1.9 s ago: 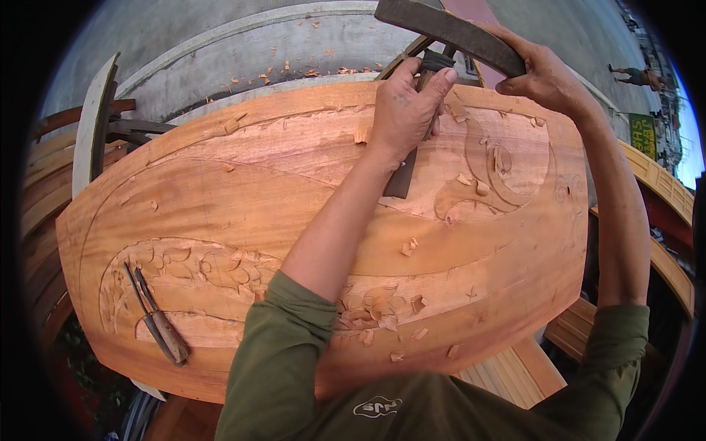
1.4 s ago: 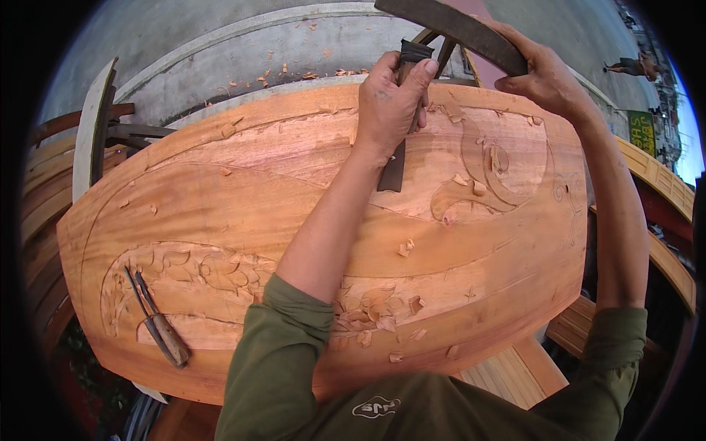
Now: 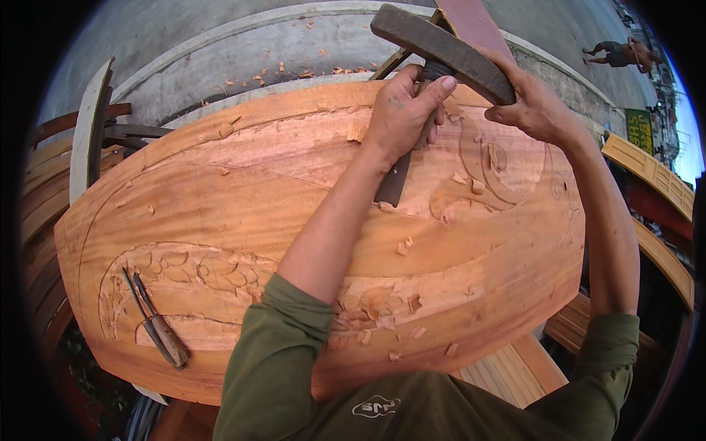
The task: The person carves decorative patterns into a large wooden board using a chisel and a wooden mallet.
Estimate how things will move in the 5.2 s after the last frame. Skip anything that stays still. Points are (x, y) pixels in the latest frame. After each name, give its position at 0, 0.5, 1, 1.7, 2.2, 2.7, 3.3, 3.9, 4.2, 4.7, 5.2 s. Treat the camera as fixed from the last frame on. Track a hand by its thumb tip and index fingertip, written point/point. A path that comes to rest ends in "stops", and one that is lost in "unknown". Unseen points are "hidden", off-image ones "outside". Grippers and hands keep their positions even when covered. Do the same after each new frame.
wide flat chisel: (413, 135) (419, 137) (378, 113) (357, 231) (318, 333) (307, 314) (307, 312) (305, 308) (301, 310) (300, 309) (299, 302)
dark wooden mallet: (447, 51) (497, 53) (530, 89) (556, 262) (553, 249) (554, 252) (558, 259) (553, 256) (550, 247) stops
left hand: (454, 80)/(446, 86) (458, 87)/(449, 94) (412, 52)/(405, 62) (365, 235)/(359, 218) (360, 307)/(355, 296) (355, 296)/(337, 282) (359, 298)/(336, 280) (347, 292)/(326, 271) (341, 289)/(316, 271) (346, 288)/(318, 272) (347, 285)/(313, 268)
right hand: (495, 94)/(488, 37) (491, 106)/(483, 46) (512, 138)/(528, 98) (511, 278)/(524, 259) (511, 265)/(523, 258) (518, 264)/(526, 257) (525, 267)/(528, 261) (525, 268)/(526, 258) (520, 263)/(521, 251) (520, 262)/(521, 250) (521, 263)/(525, 255)

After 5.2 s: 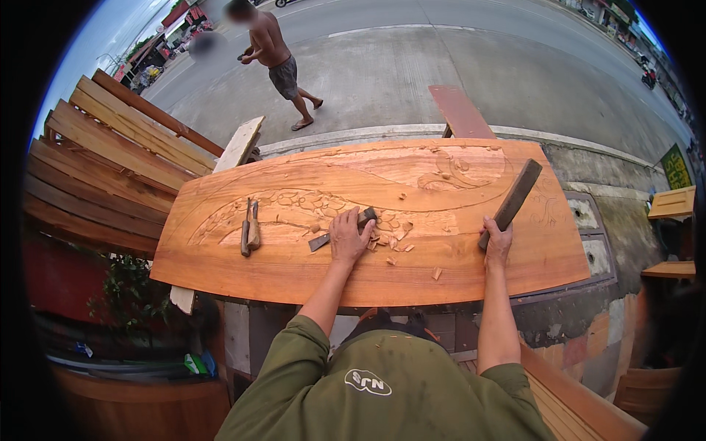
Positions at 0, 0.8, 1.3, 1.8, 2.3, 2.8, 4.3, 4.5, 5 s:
right hand: (487, 216)/(494, 218) (495, 219)/(502, 220) (501, 224)/(506, 221) (496, 220)/(501, 218) (495, 220)/(501, 216) (495, 222)/(501, 217) (492, 221)/(497, 221) (486, 219)/(492, 219) (485, 218)/(492, 222)

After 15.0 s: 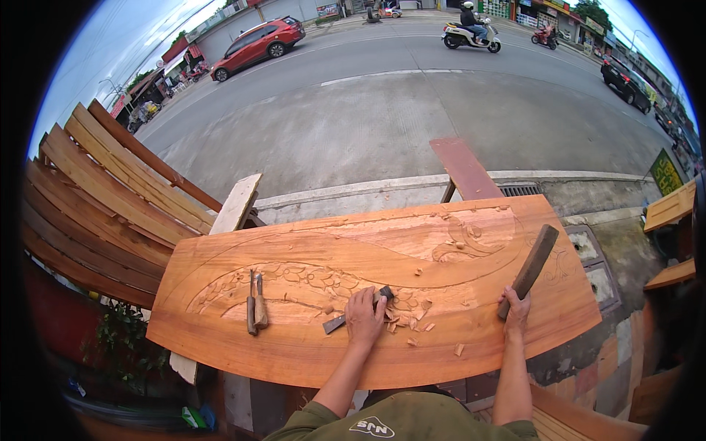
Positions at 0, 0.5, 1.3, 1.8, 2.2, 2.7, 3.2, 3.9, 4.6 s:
wide flat chisel: (359, 310) (358, 310) (357, 311) (362, 313) (363, 313) (374, 305) (370, 272) (366, 204) (375, 205)
dark wooden mallet: (529, 271) (529, 272) (525, 271) (534, 275) (538, 276) (564, 283) (531, 274) (491, 225) (380, 169)
left hand: (384, 299)/(374, 287) (383, 299)/(373, 287) (379, 299)/(372, 286) (385, 306)/(375, 289) (389, 305)/(376, 288) (396, 305)/(387, 286) (379, 269)/(367, 253) (360, 178)/(362, 185) (374, 178)/(378, 186)
right hand: (509, 286)/(514, 285) (507, 287)/(512, 285) (507, 286)/(513, 283) (517, 289)/(520, 289) (523, 291)/(522, 294) (537, 308)/(530, 311) (515, 295)/(517, 291) (469, 254)/(477, 244) (406, 173)/(389, 156)

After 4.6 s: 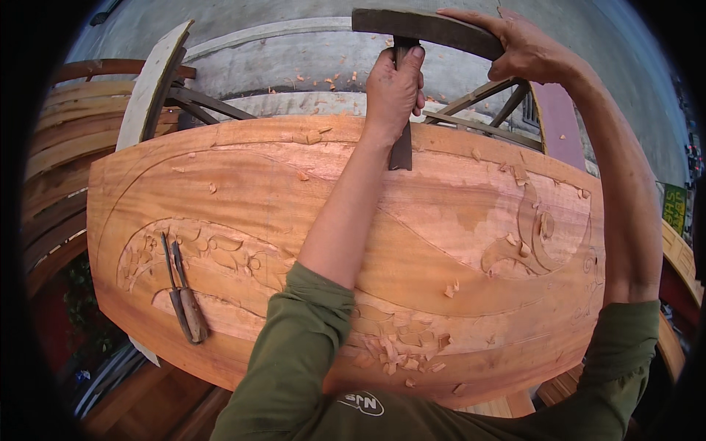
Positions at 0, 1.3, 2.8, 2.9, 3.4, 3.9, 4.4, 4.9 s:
wide flat chisel: (404, 105) (409, 109) (408, 122) (411, 130) (421, 134) (425, 138) (435, 148) (435, 153)
dark wooden mallet: (432, 29) (513, 25) (510, 33) (419, 43) (501, 27) (490, 50) (515, 65) (497, 84)
left hand: (421, 48)/(420, 64) (419, 53)/(421, 72) (421, 67)/(423, 87) (424, 73)/(426, 93) (447, 78)/(444, 95) (452, 86)/(449, 103) (467, 94)/(465, 113) (469, 98)/(467, 118)
right hand: (495, 65)/(461, 11) (483, 15)/outside (486, 37)/outside (495, 75)/(450, 22) (505, 65)/(495, 16) (514, 102)/(502, 45) (522, 121)/(513, 63) (519, 135)/(525, 78)

